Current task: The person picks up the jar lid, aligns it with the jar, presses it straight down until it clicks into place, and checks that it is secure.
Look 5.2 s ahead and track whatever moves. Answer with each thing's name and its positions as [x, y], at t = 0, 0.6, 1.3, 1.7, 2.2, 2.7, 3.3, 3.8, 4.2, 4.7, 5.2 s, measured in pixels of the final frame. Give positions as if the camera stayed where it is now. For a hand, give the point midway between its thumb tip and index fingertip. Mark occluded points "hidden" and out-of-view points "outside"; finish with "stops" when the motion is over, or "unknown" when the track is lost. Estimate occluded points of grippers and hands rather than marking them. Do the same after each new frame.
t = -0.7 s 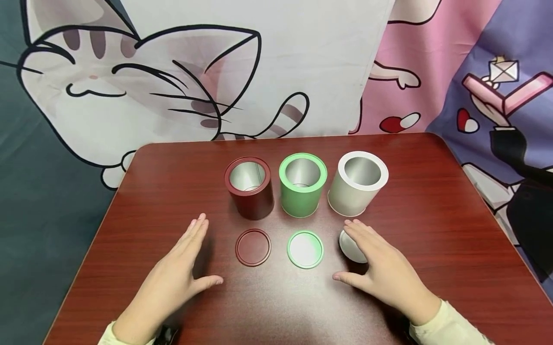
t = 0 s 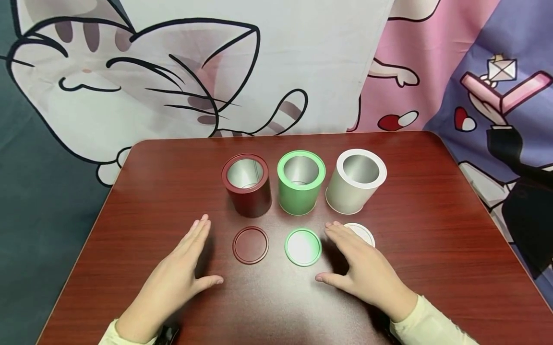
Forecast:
left hand: [215, 251] [212, 253] [217, 258] [221, 262] [224, 259] [230, 259] [231, 260] unknown
right hand: [321, 256] [310, 258] [297, 261] [291, 262] [287, 262] [284, 261] [279, 258] [276, 257] [276, 253] [273, 252] [272, 251]

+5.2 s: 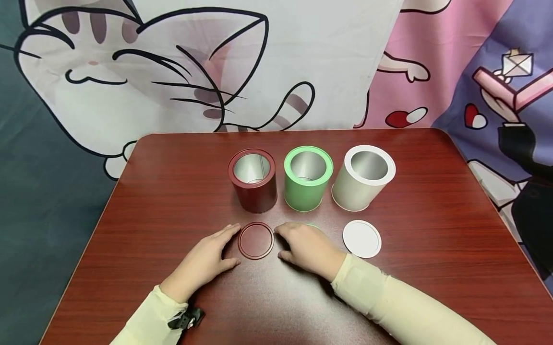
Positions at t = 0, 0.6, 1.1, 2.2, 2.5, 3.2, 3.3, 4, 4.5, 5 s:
dark red round lid: [256, 241] [256, 241] [256, 241] [257, 236] [256, 235] [254, 233] [254, 233] [252, 225] [252, 220] [250, 212]
left hand: [237, 244] [239, 243] [240, 244] [242, 240] [242, 239] [239, 239] [238, 239] [235, 230] [235, 226] [233, 216]
right hand: [278, 246] [274, 243] [272, 242] [270, 238] [268, 236] [264, 235] [265, 235] [267, 229] [267, 224] [266, 215]

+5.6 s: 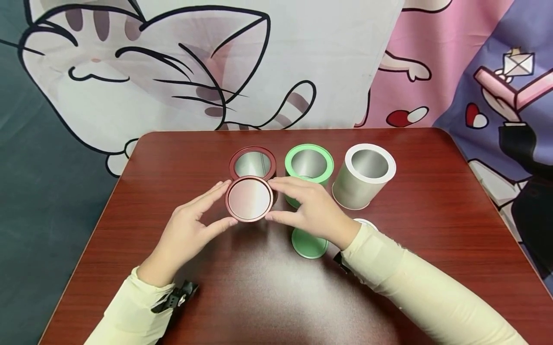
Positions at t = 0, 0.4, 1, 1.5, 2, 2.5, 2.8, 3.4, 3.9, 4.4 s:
dark red round lid: [250, 199] [246, 193] [245, 184] [247, 175] [248, 168] [248, 163] [250, 162] stops
left hand: [232, 202] [228, 197] [228, 188] [230, 178] [232, 170] [233, 164] stops
right hand: [265, 202] [262, 196] [261, 185] [262, 175] [263, 170] [262, 164] stops

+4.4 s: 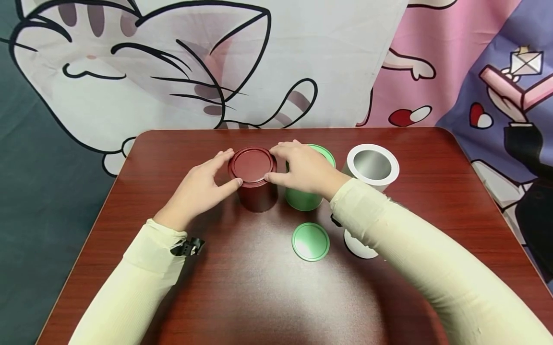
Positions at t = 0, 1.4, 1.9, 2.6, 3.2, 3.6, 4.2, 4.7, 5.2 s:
left hand: [236, 166] [239, 166] [239, 165] [235, 163] [232, 160] [240, 166] [252, 178] [266, 190] [280, 200]
right hand: [266, 164] [265, 165] [264, 167] [266, 163] [273, 163] [280, 167] [287, 178] [299, 185] [309, 197]

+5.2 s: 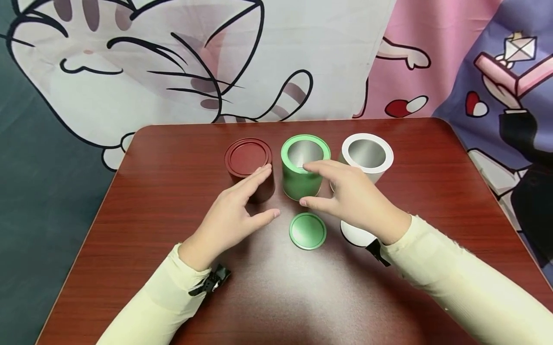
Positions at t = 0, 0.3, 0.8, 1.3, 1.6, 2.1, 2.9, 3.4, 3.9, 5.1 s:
left hand: [275, 189] [279, 196] [291, 213] [295, 222] [295, 225] [294, 230] [292, 228] [292, 229] [294, 230] [293, 225]
right hand: [303, 185] [309, 191] [314, 204] [317, 214] [321, 219] [323, 226] [327, 230] [327, 230] [325, 231] [322, 225]

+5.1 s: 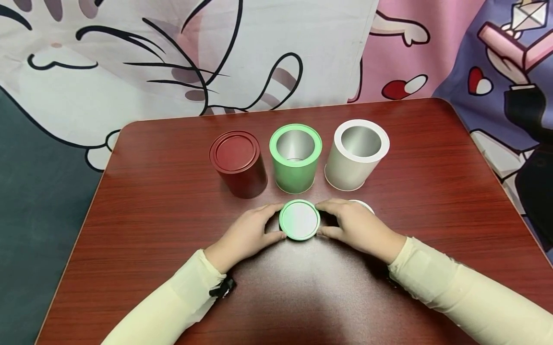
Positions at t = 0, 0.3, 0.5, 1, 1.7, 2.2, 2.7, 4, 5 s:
green round lid: [300, 219] [298, 215] [297, 213] [299, 204] [300, 180] [299, 167] [297, 155] [295, 145] [295, 143]
left hand: [285, 221] [283, 218] [283, 215] [282, 206] [282, 181] [282, 167] [279, 158] [280, 144] [278, 150]
right hand: [315, 220] [315, 217] [316, 215] [320, 207] [322, 182] [322, 169] [319, 157] [314, 143] [314, 140]

